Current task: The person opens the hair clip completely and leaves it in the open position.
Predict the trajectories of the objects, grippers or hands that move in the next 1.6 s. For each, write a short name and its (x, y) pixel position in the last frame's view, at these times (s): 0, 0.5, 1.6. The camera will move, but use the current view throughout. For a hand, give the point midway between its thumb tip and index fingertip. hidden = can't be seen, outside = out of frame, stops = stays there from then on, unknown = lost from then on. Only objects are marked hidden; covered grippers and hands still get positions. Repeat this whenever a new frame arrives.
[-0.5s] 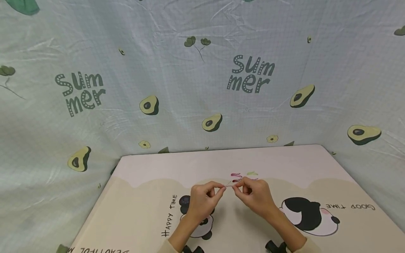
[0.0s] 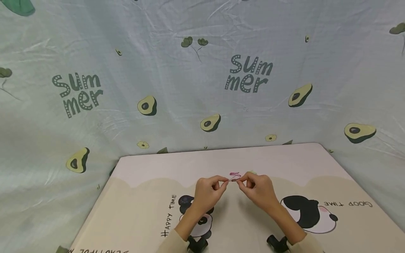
pink hair clip: (233, 181) (240, 179) (239, 187)

